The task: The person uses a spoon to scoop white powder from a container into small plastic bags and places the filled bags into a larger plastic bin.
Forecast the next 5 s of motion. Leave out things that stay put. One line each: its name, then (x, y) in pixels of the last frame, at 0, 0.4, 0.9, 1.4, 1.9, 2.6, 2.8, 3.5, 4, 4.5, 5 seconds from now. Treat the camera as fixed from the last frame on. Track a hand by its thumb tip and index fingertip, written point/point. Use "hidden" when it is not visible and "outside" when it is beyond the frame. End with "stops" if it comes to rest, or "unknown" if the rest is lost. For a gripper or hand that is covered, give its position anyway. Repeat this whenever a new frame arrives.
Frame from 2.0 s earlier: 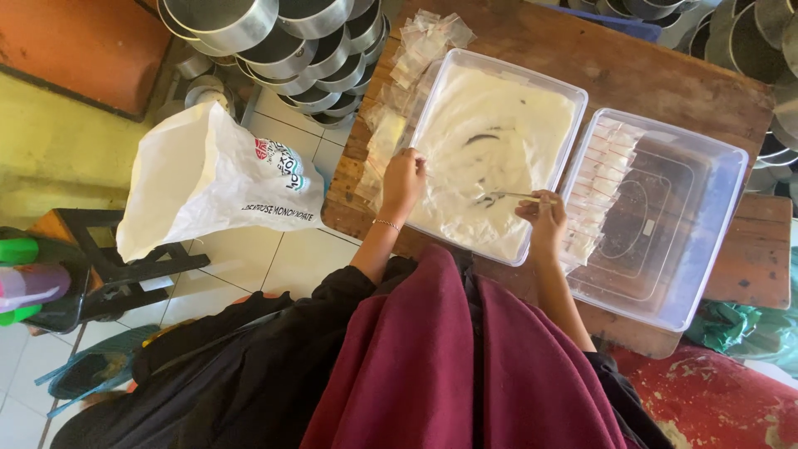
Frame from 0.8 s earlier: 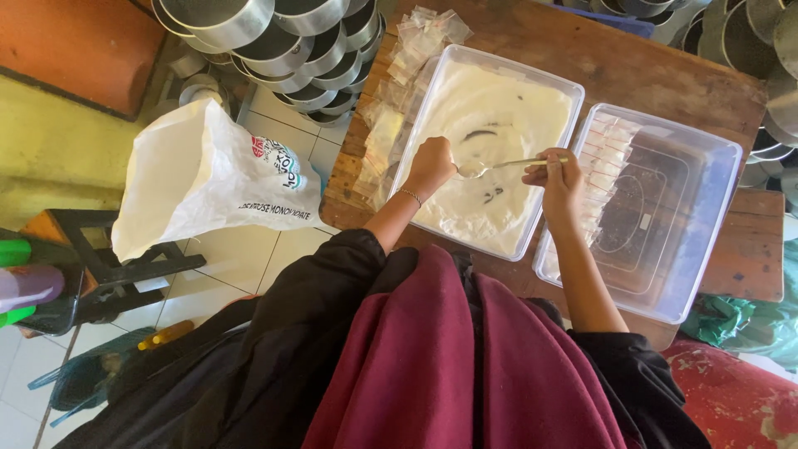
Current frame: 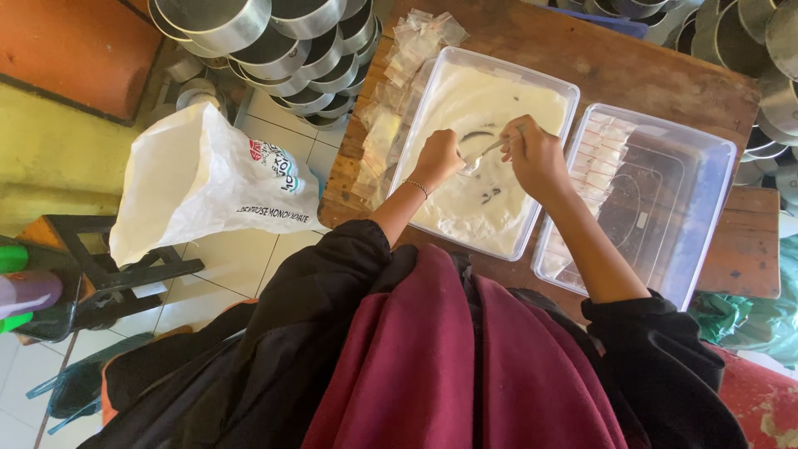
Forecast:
long metal spoon: (494, 145) (478, 150) (517, 147) (484, 188) (508, 181) (528, 165) (522, 156) (487, 148) (481, 152) (488, 194) (492, 224)
small clear zip bag: (466, 166) (474, 159) (448, 155) (436, 156) (443, 154) (464, 166) (467, 167) (471, 168) (472, 167) (461, 154) (473, 164)
left hand: (459, 160)/(452, 157) (468, 159)/(463, 159) (443, 142)/(435, 145) (431, 149)/(426, 148) (441, 150)/(434, 149) (459, 160)/(456, 161) (461, 161)/(460, 161) (463, 159)/(464, 160) (466, 160)/(464, 158) (459, 150)/(456, 151) (474, 157)/(465, 155)
right hand: (515, 127)/(511, 130) (482, 141)/(484, 137) (554, 139)/(542, 141) (514, 179)/(500, 182) (559, 175)/(542, 177) (589, 153)/(569, 158) (576, 136)/(557, 143) (507, 135)/(499, 131) (492, 139)/(490, 135) (495, 222)/(485, 211) (488, 193)/(500, 173)

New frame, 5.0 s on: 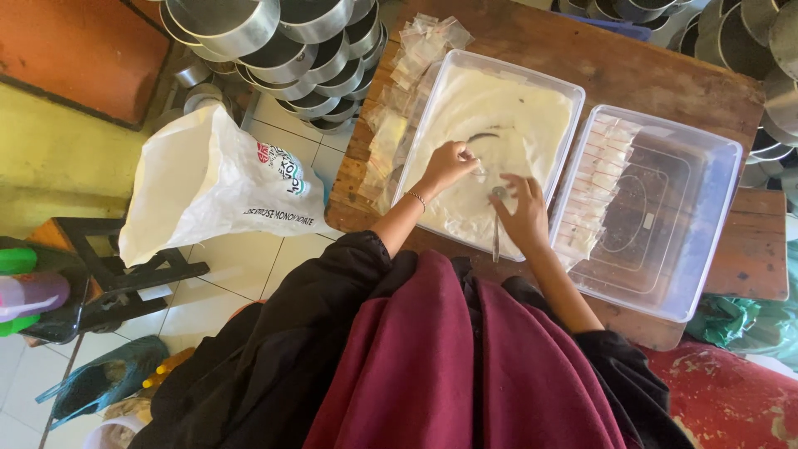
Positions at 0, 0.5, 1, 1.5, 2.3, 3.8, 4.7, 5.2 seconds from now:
small clear zip bag: (476, 168) (479, 180) (478, 178) (477, 181) (472, 181) (513, 189) (575, 238) (568, 243)
left hand: (477, 162)/(468, 160) (480, 166)/(478, 165) (473, 167)/(474, 165) (475, 169)/(475, 167) (474, 166)/(473, 167) (509, 174)/(507, 177) (561, 226)/(562, 223) (555, 254)/(555, 247)
right hand: (491, 197)/(503, 177) (492, 173)/(493, 171) (492, 168)/(493, 168) (488, 170)/(484, 169) (482, 170)/(479, 171) (527, 178)/(522, 177) (586, 242)/(581, 235) (574, 243)/(574, 240)

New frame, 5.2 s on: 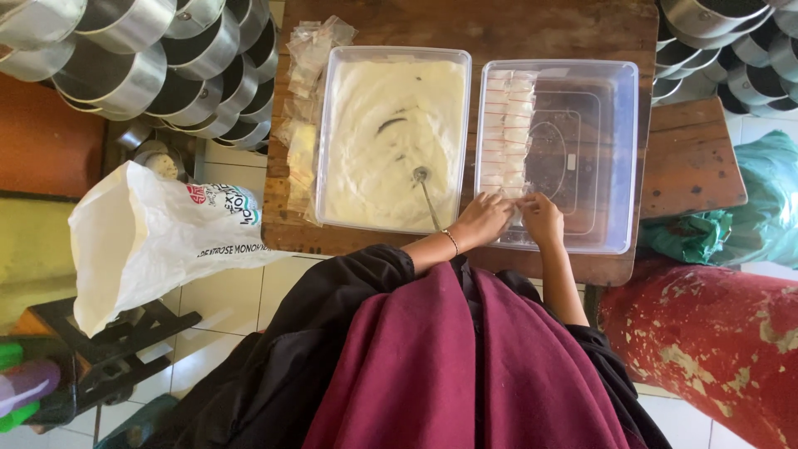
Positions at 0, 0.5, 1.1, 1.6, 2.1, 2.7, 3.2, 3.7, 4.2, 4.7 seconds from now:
small clear zip bag: hidden hidden hidden hidden hidden (294, 127) (319, 118) (372, 149) (407, 168) (417, 180)
left hand: (505, 221)/(506, 214) (484, 194)/(489, 185) (320, 150)/(324, 143) (289, 149)/(290, 135) (299, 148)/(295, 128) (284, 139)/(279, 120) (316, 145)/(301, 127) (364, 153)/(358, 151) (407, 168)/(404, 164) (418, 179)/(417, 174)
right hand: (522, 206)/(523, 202) (507, 176)/(519, 167) (350, 156)/(349, 151) (310, 127)/(307, 119) (316, 131)/(310, 117) (312, 121)/(304, 113) (324, 130)/(324, 113) (383, 137)/(383, 133) (407, 166)/(412, 161) (424, 178)/(422, 173)

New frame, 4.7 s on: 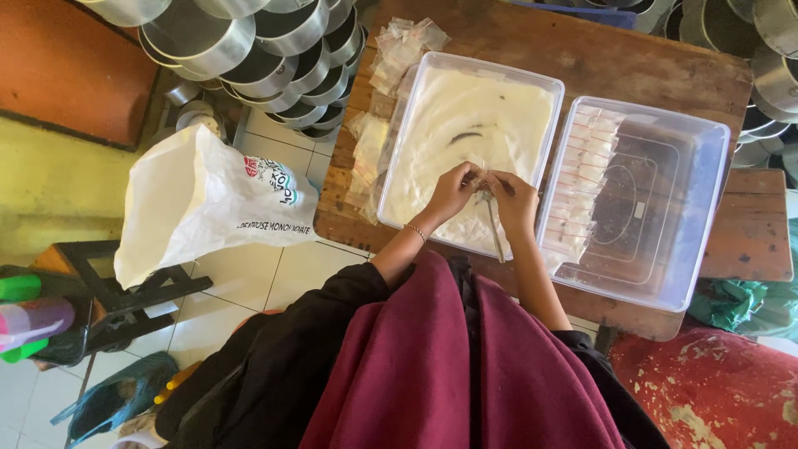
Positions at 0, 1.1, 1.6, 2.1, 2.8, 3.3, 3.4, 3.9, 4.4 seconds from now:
small clear zip bag: (481, 180) (481, 169) (478, 167) (476, 162) (473, 158) (471, 159) (471, 158) (467, 162) (465, 164)
left hand: (482, 179)/(480, 174) (482, 173)/(477, 173) (474, 171)/(473, 163) (471, 166)/(473, 164) (469, 162)/(467, 161) (466, 165)/(466, 166) (465, 165)/(464, 166) (459, 165)/(461, 166) (458, 165)/(460, 167)
right hand: (490, 178)/(489, 173) (478, 183)/(487, 174) (486, 174)/(483, 168) (480, 170)/(483, 166) (475, 172)/(477, 165) (473, 172)/(473, 167) stops

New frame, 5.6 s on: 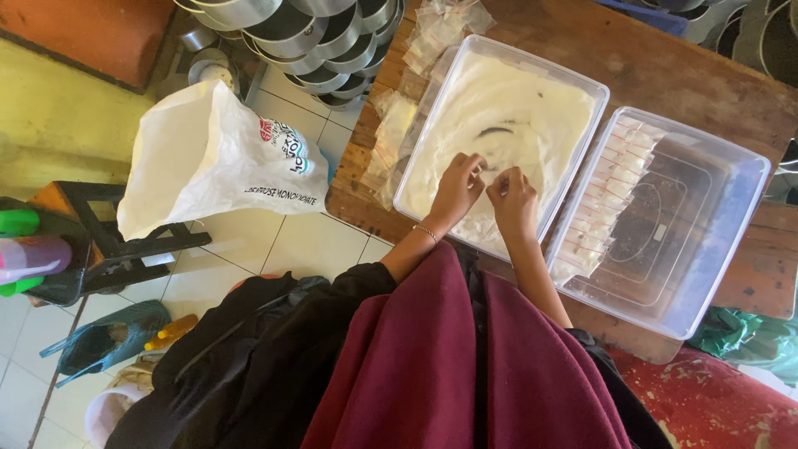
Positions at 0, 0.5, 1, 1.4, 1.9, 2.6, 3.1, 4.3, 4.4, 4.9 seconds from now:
long metal spoon: hidden (513, 220) (517, 214) (511, 196) (498, 178) (505, 188) (522, 190) (507, 148) (505, 146) (512, 142)
small clear zip bag: (487, 177) (464, 161) (442, 157) (440, 161) (427, 155) (437, 161) (461, 172) (488, 159) stops
left hand: (481, 178)/(484, 167) (466, 164)/(466, 161) (440, 152)/(440, 149) (435, 156)/(437, 153) (430, 152)/(429, 149) (432, 159)/(435, 155) (455, 166)/(457, 164) (483, 150)/(483, 147) (486, 147)/(487, 145) (487, 144)/(483, 144)
right hand: (492, 183)/(501, 181) (507, 242)/(522, 230) (518, 228)/(518, 217) (528, 207)/(519, 199) (532, 174)/(515, 175) (552, 181)/(529, 187) (575, 189)/(547, 193) (518, 127)/(514, 139) (511, 127)/(512, 140) (523, 127)/(520, 133)

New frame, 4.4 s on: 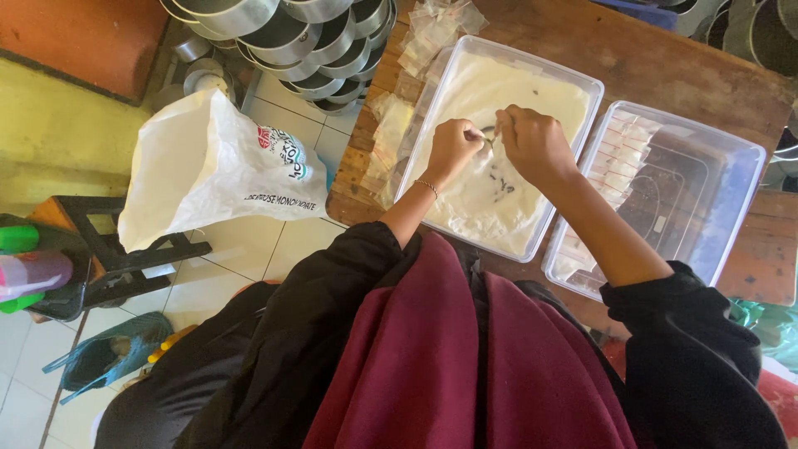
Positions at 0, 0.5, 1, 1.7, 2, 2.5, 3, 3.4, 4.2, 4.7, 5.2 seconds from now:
long metal spoon: (495, 133) (502, 128) (505, 158) (519, 177) (529, 175) (542, 159) (519, 142) (499, 141) (506, 194) (509, 221) (509, 227)
small clear zip bag: (483, 148) (479, 145) (449, 134) (454, 140) (467, 143) (475, 153) (477, 154) (482, 153) (475, 148) (477, 147) (484, 161)
left hand: (479, 138)/(480, 136) (479, 135)/(475, 136) (444, 126)/(447, 124) (452, 131)/(452, 127) (464, 138)/(465, 134) (473, 145)/(474, 142) (472, 142)/(473, 142) (477, 144)/(477, 142) (470, 134)/(462, 145) (470, 134)/(472, 141) (479, 144)/(483, 149)
right hand: (501, 115)/(503, 129) (513, 114)/(510, 120) (530, 158)/(515, 161) (559, 168)/(538, 176) (574, 166)/(552, 175) (597, 149)/(572, 161) (558, 118)/(540, 138) (506, 129)/(505, 135) (524, 223)/(522, 221) (503, 252)/(504, 248) (495, 164)/(501, 160)

